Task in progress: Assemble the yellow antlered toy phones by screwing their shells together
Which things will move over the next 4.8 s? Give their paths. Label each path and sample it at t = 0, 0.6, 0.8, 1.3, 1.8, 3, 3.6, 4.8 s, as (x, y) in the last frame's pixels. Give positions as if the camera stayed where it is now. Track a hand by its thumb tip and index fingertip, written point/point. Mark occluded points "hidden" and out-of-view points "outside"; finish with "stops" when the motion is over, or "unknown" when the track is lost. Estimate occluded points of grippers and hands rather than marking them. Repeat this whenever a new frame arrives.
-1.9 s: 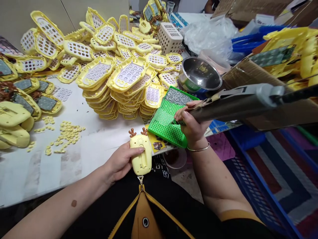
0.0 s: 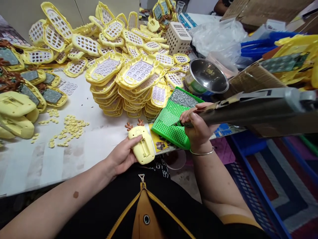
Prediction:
electric screwdriver: (248, 110) (253, 114) (250, 150) (238, 170) (252, 170) (239, 172) (194, 193) hidden
yellow antlered toy phone: (142, 144) (139, 142) (139, 140) (140, 140) (139, 142) (138, 138) (139, 140) (120, 165)
left hand: (144, 136)/(145, 131) (140, 133)/(142, 129) (139, 133)/(140, 129) (140, 134)/(141, 130) (142, 135)/(141, 130) (137, 130)/(136, 127) (139, 132)/(137, 128) (105, 151)/(124, 137)
right hand: (191, 114)/(196, 108) (191, 117)/(198, 113) (193, 150)/(205, 139) (166, 163)/(174, 159) (185, 170)/(190, 158) (189, 168)/(197, 158) (144, 179)/(142, 186) (159, 203)/(165, 165)

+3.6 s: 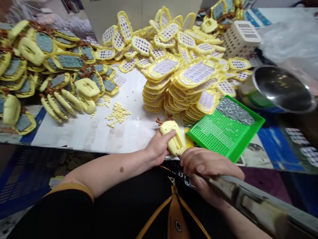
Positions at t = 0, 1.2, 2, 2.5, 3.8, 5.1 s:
yellow antlered toy phone: (172, 137) (164, 151) (176, 131) (167, 135) (161, 140) (18, 165)
left hand: (176, 129)/(172, 125) (159, 134)/(171, 128) (180, 144)/(175, 123) (162, 143)/(165, 129) (158, 146)/(164, 132) (44, 124)/(40, 118)
right hand: (186, 172)/(195, 174) (207, 198)/(221, 166) (181, 136)/(163, 127) (185, 140)/(185, 120) (167, 128)/(168, 116) unknown

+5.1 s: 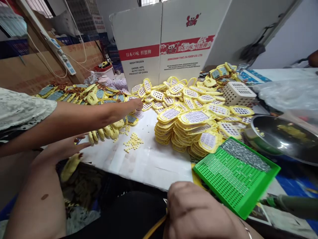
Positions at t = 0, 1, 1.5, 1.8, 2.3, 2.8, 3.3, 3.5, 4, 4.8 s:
yellow antlered phone shell with circuit board: hidden (115, 119) (127, 130) (138, 140) (144, 160) (140, 151) (145, 168) (150, 171) (151, 170) (154, 161)
yellow front shell with keypad: (196, 117) (196, 117) (196, 117) (196, 117) (196, 117) (179, 131) (172, 160) (174, 165) (190, 172) (168, 168)
left hand: (92, 141)/(90, 137) (116, 124)/(119, 121) unknown
right hand: outside/(169, 237) (149, 159)/(147, 160) (142, 156)/(142, 156) (148, 144)/(152, 138) (178, 134)/(178, 131) (185, 146)/(174, 140) (178, 185)/(164, 176) (179, 188)/(180, 178) (201, 190)/(178, 158) (163, 179)/(167, 153)

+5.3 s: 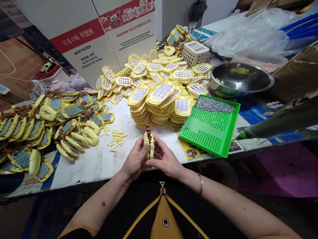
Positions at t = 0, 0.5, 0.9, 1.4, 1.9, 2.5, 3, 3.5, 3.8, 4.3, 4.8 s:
yellow antlered phone shell with circuit board: (147, 145) (150, 150) (152, 151) (150, 152) (147, 152) (154, 147) (160, 154) (159, 153) (157, 153) (158, 143) (177, 153)
yellow front shell with keypad: (152, 146) (155, 151) (156, 152) (149, 157) (146, 157) (154, 152) (158, 156) (158, 156) (157, 156) (162, 142) hidden
left hand: (148, 143)/(151, 134) (155, 149)/(154, 137) (159, 149)/(159, 139) (150, 146)/(146, 140) (143, 152)/(140, 143) (153, 151)/(153, 140) (157, 158)/(161, 149) (156, 158)/(157, 149) (160, 159)/(161, 148) (151, 136)/(158, 133) (183, 149)/(183, 146)
right hand: (145, 164)/(148, 134) (152, 163)/(148, 135) (151, 163)/(151, 135) (153, 160)/(153, 159) (151, 162)/(148, 156) (158, 154)/(157, 141) (160, 155)/(161, 149) (166, 151)/(165, 149) (162, 150)/(162, 146) (154, 158)/(158, 164) (308, 169)/(288, 151)

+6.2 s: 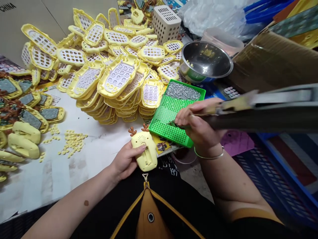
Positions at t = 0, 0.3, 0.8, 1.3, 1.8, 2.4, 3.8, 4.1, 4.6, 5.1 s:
electric screwdriver: (253, 112) (249, 143) (238, 141) (249, 141) (257, 100) (256, 105) (242, 149) (264, 100) (255, 96) (258, 98)
yellow antlered phone shell with circuit board: (144, 151) (145, 154) (142, 156) (143, 156) (143, 153) (143, 157) (141, 160) (138, 152) (139, 148) (136, 146)
left hand: (148, 145)/(149, 139) (150, 149)/(150, 140) (149, 151)/(148, 141) (149, 149)/(148, 139) (148, 147)/(147, 138) (149, 151)/(148, 141) (148, 156)/(148, 145) (139, 143)/(139, 134) (139, 139)/(139, 131) (135, 138)/(135, 131)
right hand: (187, 118)/(193, 111) (198, 168)/(198, 156) (152, 165)/(159, 155) (167, 161)/(168, 152) (188, 112)/(190, 108) (185, 116)/(189, 111) (143, 181)/(143, 171) (193, 116)/(197, 112) (186, 109)/(189, 106) (188, 113)/(191, 110)

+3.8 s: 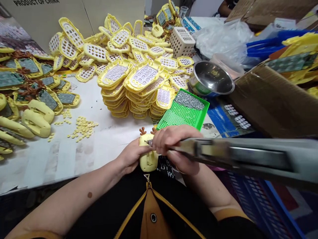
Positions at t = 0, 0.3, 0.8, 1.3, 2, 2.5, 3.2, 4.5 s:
electric screwdriver: (238, 156) (264, 116) (251, 108) (260, 114) (241, 169) (238, 172) (245, 113) (217, 159)
yellow antlered phone shell with circuit board: (148, 152) (145, 145) (146, 142) (144, 140) stops
left hand: (157, 148)/(156, 140) (148, 136)/(147, 129) (148, 134)/(147, 127) (144, 132)/(144, 127) (145, 132)/(145, 127) (154, 139)/(149, 132) (151, 137)/(147, 128) (148, 135)/(145, 129)
right hand: (165, 155)/(168, 146) (209, 113)/(211, 111) (199, 110)/(202, 108) (202, 113)/(204, 111) (181, 163)/(185, 160) (176, 167)/(183, 166) (193, 115)/(196, 113) (162, 165)/(169, 162)

